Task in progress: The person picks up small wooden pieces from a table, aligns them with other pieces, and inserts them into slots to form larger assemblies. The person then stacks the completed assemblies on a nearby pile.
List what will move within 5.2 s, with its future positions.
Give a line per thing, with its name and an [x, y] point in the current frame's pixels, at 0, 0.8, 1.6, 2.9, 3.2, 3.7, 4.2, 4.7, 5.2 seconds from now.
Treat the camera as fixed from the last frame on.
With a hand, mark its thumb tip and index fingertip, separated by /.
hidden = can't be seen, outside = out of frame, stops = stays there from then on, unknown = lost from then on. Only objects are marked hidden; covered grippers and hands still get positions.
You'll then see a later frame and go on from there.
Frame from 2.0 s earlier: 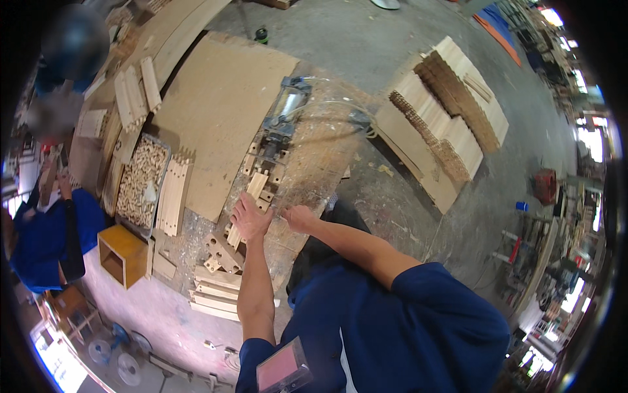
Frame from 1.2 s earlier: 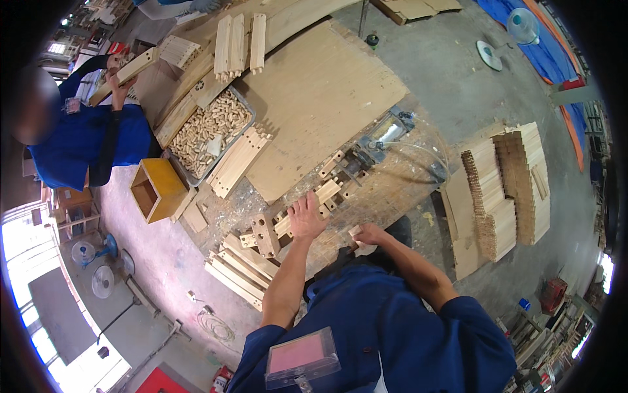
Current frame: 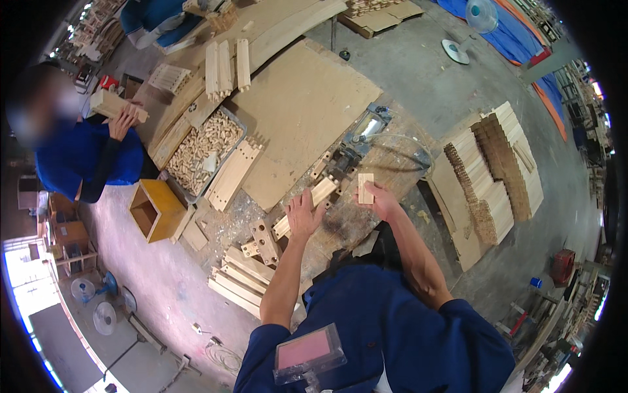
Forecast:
small wooden block: [365, 188] [350, 193] [389, 226] [378, 211] [376, 203] [358, 188] [359, 189] [359, 181] [384, 187]
wooden slat with dowels: [305, 207] [300, 208] [288, 114] stops
wooden slat with dowels: hidden hidden hidden [304, 208] [306, 210] [303, 207] [304, 206] [310, 192] [271, 125]
left hand: [329, 206]/[311, 185] [321, 215]/[314, 191] [268, 155]/[256, 150] [306, 208]/[300, 202] [309, 211]/[303, 206] [311, 196]/[304, 202] [314, 196]/[307, 202] [311, 179]/[308, 187] [271, 121]/[261, 127]
right hand: [367, 179]/[359, 181] [351, 181]/[346, 187] [391, 215]/[384, 220] [380, 202]/[375, 208] [377, 193]/[373, 200] [356, 184]/[353, 183] [358, 183]/[353, 184] [362, 172]/[354, 176] [387, 178]/[379, 182]

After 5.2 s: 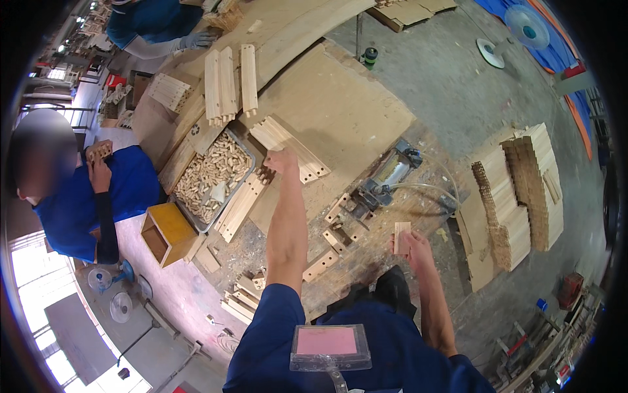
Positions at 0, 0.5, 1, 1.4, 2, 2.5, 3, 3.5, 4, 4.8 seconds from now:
small wooden block: [401, 238] [408, 244] [410, 263] [407, 263] [392, 241] [382, 233] [381, 242] [380, 220] [395, 223] [411, 260]
wooden slat with dowels: [283, 152] [296, 148] stops
wooden slat with dowels: hidden hidden [301, 206] [317, 248] [317, 253] [315, 249] [323, 256] [302, 198] [281, 154] [291, 152]
left hand: [283, 146]/[273, 151] [281, 169]/[260, 165] [294, 215]/[291, 202] [317, 243]/[317, 236] [323, 242]/[316, 244] [322, 237]/[316, 243] [339, 244]/[325, 250] [302, 200]/[303, 207] [283, 159]/[273, 154] [262, 203]/[260, 194]
right hand: [407, 229]/[397, 230] [411, 235]/[403, 236] [415, 252]/[407, 250] [410, 256]/[403, 255] [394, 232]/[388, 233] [381, 228]/[378, 224] [381, 234]/[376, 233] [384, 212]/[376, 213] [403, 212]/[394, 214] [417, 253]/[408, 252]

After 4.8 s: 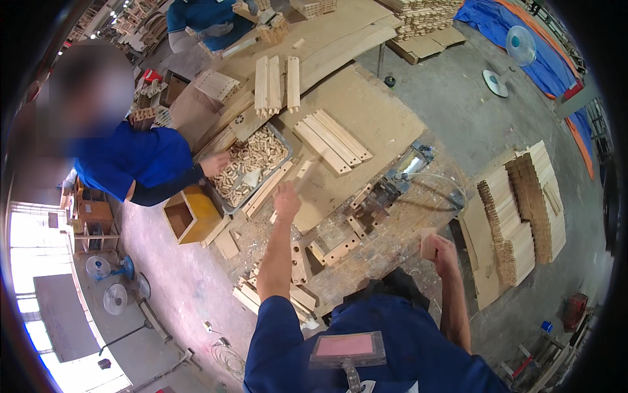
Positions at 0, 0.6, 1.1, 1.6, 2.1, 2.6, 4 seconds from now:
small wooden block: [428, 243] [429, 248] [419, 231] [411, 230] [413, 228] [402, 231] [422, 212]
wooden slat with dowels: [293, 189] [342, 234] [341, 237] [340, 238] [348, 237] [354, 237] [322, 151]
left hand: [293, 190]/[293, 182] [340, 230]/[344, 220] [352, 231]/[343, 232] [353, 230]/[344, 231] [364, 225]/[355, 230] [372, 229]/[359, 234] [306, 165]/[295, 162]
right hand: [433, 234]/[425, 236] [435, 239]/[426, 243] [424, 222]/[416, 226] [416, 220]/[409, 222] [416, 221]/[411, 220] [404, 221]/[397, 223] [425, 201]/[418, 205]

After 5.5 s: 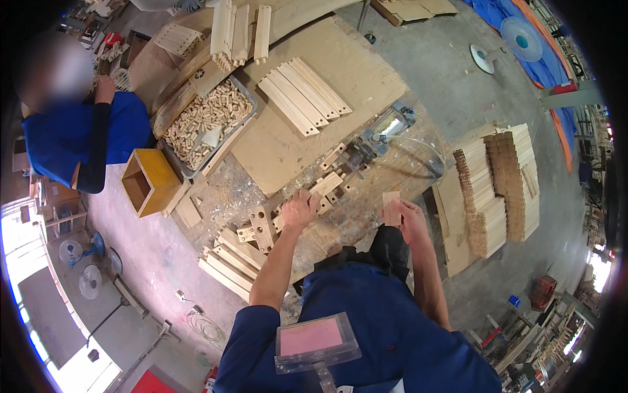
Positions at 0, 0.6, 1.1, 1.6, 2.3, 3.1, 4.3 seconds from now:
small wooden block: [391, 208] [383, 198] [379, 197] [377, 191] [401, 171] [410, 179] [408, 206]
wooden slat with dowels: [308, 200] [308, 201] [311, 203] [326, 202] [274, 111] [315, 91] [317, 90]
left hand: [318, 195]/[307, 197] [318, 196]/[306, 198] [320, 193]/[309, 198] [338, 196]/[321, 201] [268, 108]/[258, 109] [309, 89]/[299, 88] [248, 145]/[235, 137]
right hand: [395, 201]/[387, 202] [388, 190]/[380, 191] [382, 188]/[375, 186] [377, 183]/[371, 184] [404, 165]/[397, 168] [415, 171]/[408, 173] [409, 199]/[405, 200]

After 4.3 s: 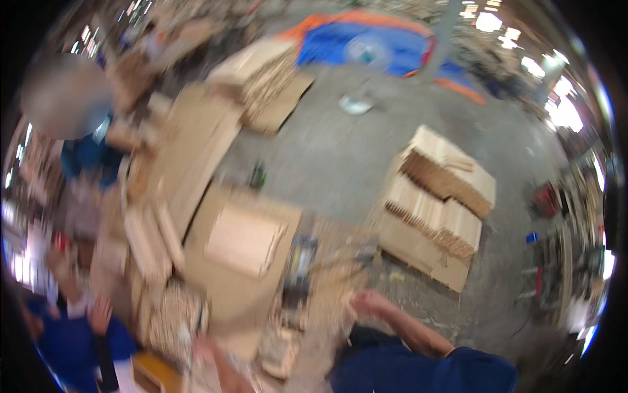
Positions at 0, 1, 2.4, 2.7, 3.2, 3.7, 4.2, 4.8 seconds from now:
small wooden block: [355, 303] [350, 320] [325, 313] [322, 308] [323, 306] [332, 320] hidden hidden
wooden slat with dowels: hidden [274, 334] [276, 348] stops
left hand: [206, 330]/[194, 328] [272, 327]/[267, 323] [297, 342]/[264, 332] [298, 343]/[267, 334] [297, 345]/[268, 337] [302, 342]/[271, 331] [303, 342]/[273, 333] [304, 338]/[278, 328]
right hand: [351, 298]/[350, 300] [350, 313]/[345, 314] [326, 310]/[321, 310] [323, 305]/[319, 308] [326, 305]/[322, 306] [331, 313]/[326, 314] [274, 326]/[273, 329] [250, 330]/[248, 329]

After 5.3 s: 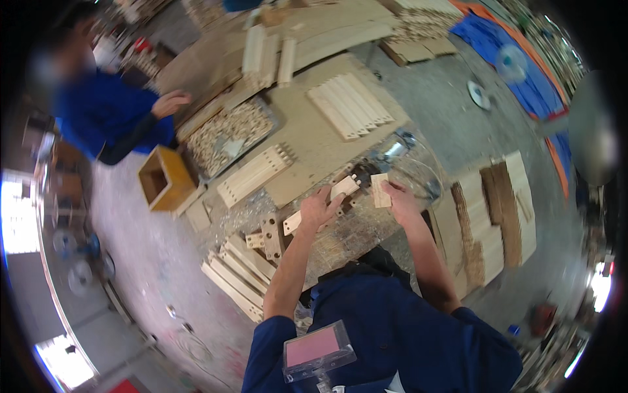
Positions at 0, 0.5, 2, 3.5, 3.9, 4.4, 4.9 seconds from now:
small wooden block: [381, 191] [372, 197] [396, 208] [387, 202] [384, 196] [374, 177] [392, 172]
wooden slat with dowels: [320, 204] [323, 203] [326, 121] stops
wooden slat with dowels: hidden hidden [300, 177] [317, 211] [331, 203] [329, 193] [309, 136]
left hand: [344, 197]/[332, 191] [347, 206]/[338, 193] [302, 184]/[302, 176] [325, 197]/[315, 207] [347, 191]/[331, 202] [336, 175]/[327, 189] [303, 130]/[294, 127]
right hand: [384, 183]/[378, 182] [374, 189]/[367, 188] [401, 201]/[394, 203] [391, 193]/[384, 194] [386, 188]/[379, 187] [375, 170]/[369, 172] [392, 166]/[386, 168]

